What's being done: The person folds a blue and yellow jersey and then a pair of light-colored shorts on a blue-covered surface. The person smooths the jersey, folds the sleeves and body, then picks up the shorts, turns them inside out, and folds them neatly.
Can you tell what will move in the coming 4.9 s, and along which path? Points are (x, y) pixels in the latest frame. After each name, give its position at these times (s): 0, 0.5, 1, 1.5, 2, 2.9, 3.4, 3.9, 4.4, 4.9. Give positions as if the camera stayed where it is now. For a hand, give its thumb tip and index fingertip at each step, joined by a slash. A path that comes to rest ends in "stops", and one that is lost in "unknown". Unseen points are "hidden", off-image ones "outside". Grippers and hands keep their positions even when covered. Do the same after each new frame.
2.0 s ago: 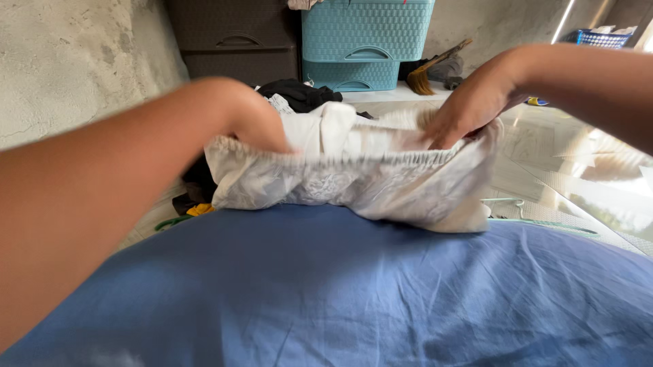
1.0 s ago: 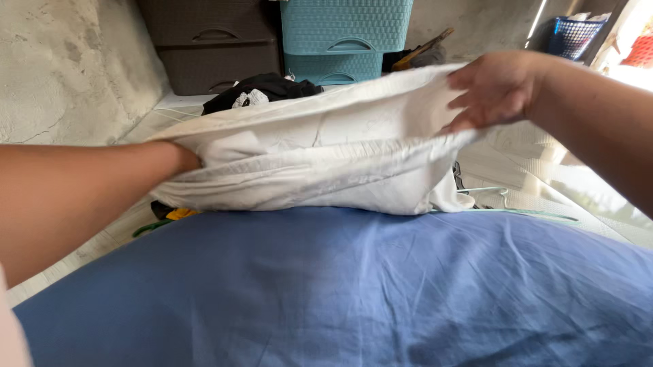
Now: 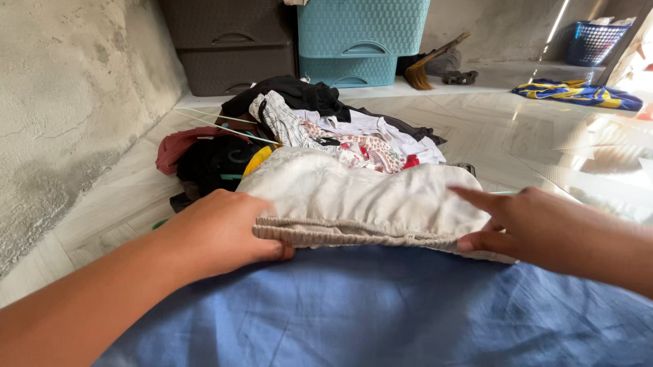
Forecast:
cream elastic-waist shorts: (367, 204) (397, 257) (401, 259) (391, 261) (385, 244) (391, 252) (401, 241) (389, 246) (394, 248) (413, 230)
left hand: (285, 250)/(270, 237) (299, 231)/(328, 217) (310, 187)/(318, 177) (347, 243)/(345, 235) (269, 167)/(270, 173) (330, 190)/(332, 185) (328, 207)/(319, 195) (239, 181)/(212, 165) (278, 217)/(288, 192) (290, 253)/(307, 252)
right hand: (467, 255)/(469, 239) (463, 245)/(464, 255) (410, 216)/(417, 211) (324, 187)/(321, 186) (412, 116)/(416, 113) (353, 185)/(357, 186) (405, 63)/(382, 76) (447, 60)/(435, 59) (424, 239)/(394, 239) (548, 252)/(516, 250)

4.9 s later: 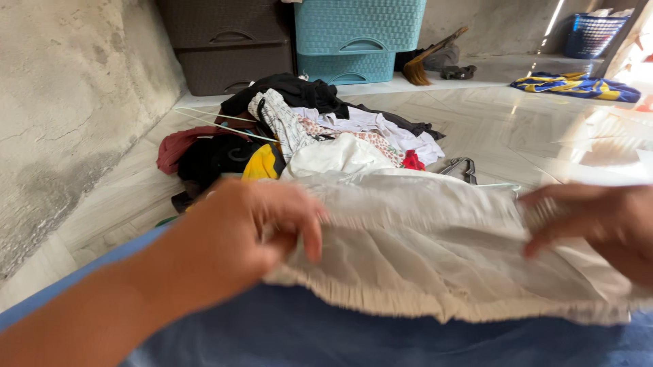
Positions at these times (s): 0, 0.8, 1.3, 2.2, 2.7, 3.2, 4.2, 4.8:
cream elastic-waist shorts: (418, 229) (381, 166) (318, 193) (314, 229) (353, 156) (326, 151) (419, 191) (427, 235)
left hand: (297, 250)/(313, 249) (403, 104)/(360, 84) (217, 150)/(174, 113) (184, 229)/(180, 214) (266, 122)/(261, 101) (190, 129)/(196, 101) (375, 88)/(354, 85) (345, 195)/(342, 186)
right hand: (555, 251)/(522, 249) (398, 52)/(387, 74) (413, 202)/(409, 203) (337, 173)/(342, 198) (457, 51)/(426, 65) (467, 147)/(453, 159) (447, 327)/(437, 316) (464, 336)/(451, 308)

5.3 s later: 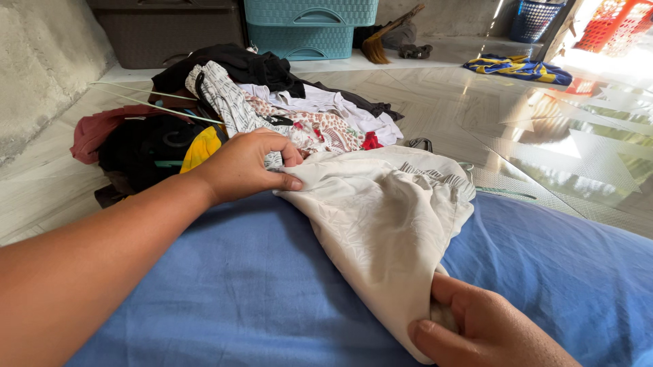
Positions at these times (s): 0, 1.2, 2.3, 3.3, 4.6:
cream elastic-waist shorts: (383, 224) (369, 202) (304, 190) (276, 202) (298, 73)
left hand: (297, 188)/(289, 172) (267, 169)/(270, 174) (218, 127)/(232, 137) (161, 168)/(178, 175) outside
right hand: (416, 327)/(402, 290) (415, 253)/(410, 219) (381, 144)/(362, 143) (367, 206)/(399, 195) outside

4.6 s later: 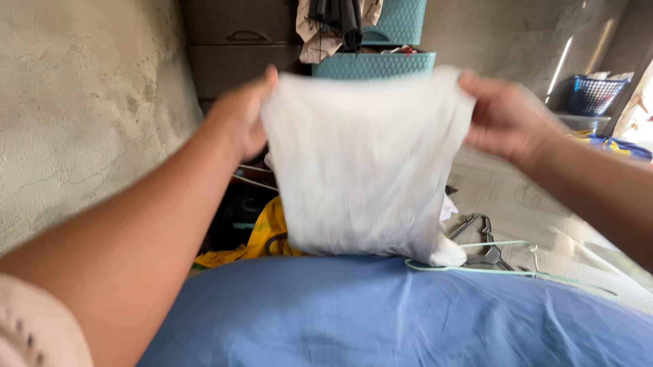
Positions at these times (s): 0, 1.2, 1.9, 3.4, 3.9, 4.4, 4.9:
cream elastic-waist shorts: (362, 163) (385, 273) (382, 145) (372, 242) (315, 184) (244, 194) (491, 283)
left hand: (279, 80)/(297, 93) (329, 209)/(332, 221) (310, 62)/(310, 63) (320, 256)/(315, 227) (230, 161)/(224, 164) (172, 116)/(190, 119) (498, 232)/(474, 194)
right hand: (452, 89)/(427, 100) (461, 238)/(445, 245) (473, 52)/(454, 63) (394, 199)/(417, 194) (312, 118)/(331, 120) (236, 168)/(233, 146) (648, 259)/(635, 243)

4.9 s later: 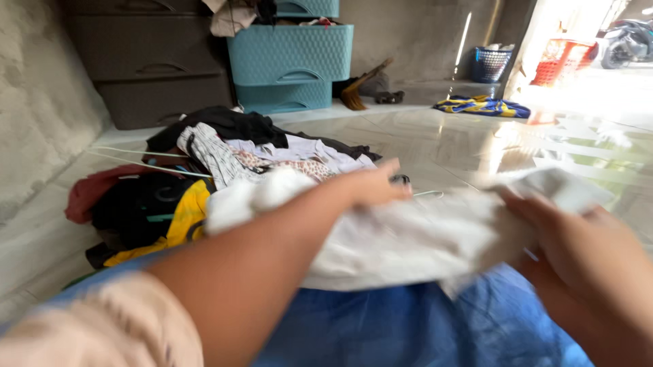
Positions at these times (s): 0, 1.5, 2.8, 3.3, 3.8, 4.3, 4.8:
cream elastic-waist shorts: (408, 234) (378, 271) (366, 275) (327, 316) (328, 306) (315, 303) (332, 310)
left hand: (413, 190)/(394, 159) (284, 194)/(281, 201) (243, 224)/(249, 227) (229, 253)/(223, 251) (99, 225)/(102, 224) (51, 316)/(53, 320) (294, 262)/(289, 262)
right hand: (511, 192)/(506, 182) (338, 215)/(346, 226) (328, 225)/(326, 189) (283, 253)/(276, 249) (315, 259)/(307, 255) (340, 219)/(339, 230) (327, 226)/(330, 237)

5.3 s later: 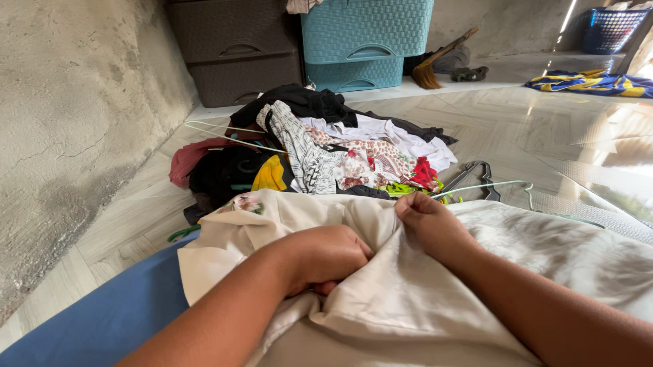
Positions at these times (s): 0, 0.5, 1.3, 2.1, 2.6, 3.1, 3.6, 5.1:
cream elastic-waist shorts: (403, 280) (405, 279) (402, 275) (400, 288) (386, 271) (358, 290) (364, 291) (344, 299)
left hand: (367, 272)/(372, 286) (397, 242)/(419, 248) (350, 226)/(349, 228) (315, 267)/(313, 241) (335, 238)/(289, 227) (282, 153)/(289, 151) (245, 220)/(237, 250) (165, 307)/(184, 261)
right hand: (397, 206)/(398, 216) (409, 195)/(406, 203) (411, 194)/(412, 202) (365, 269)/(373, 254) (434, 156)/(412, 155) (336, 184)/(331, 184) (380, 294)/(357, 240) (236, 291)/(245, 250)

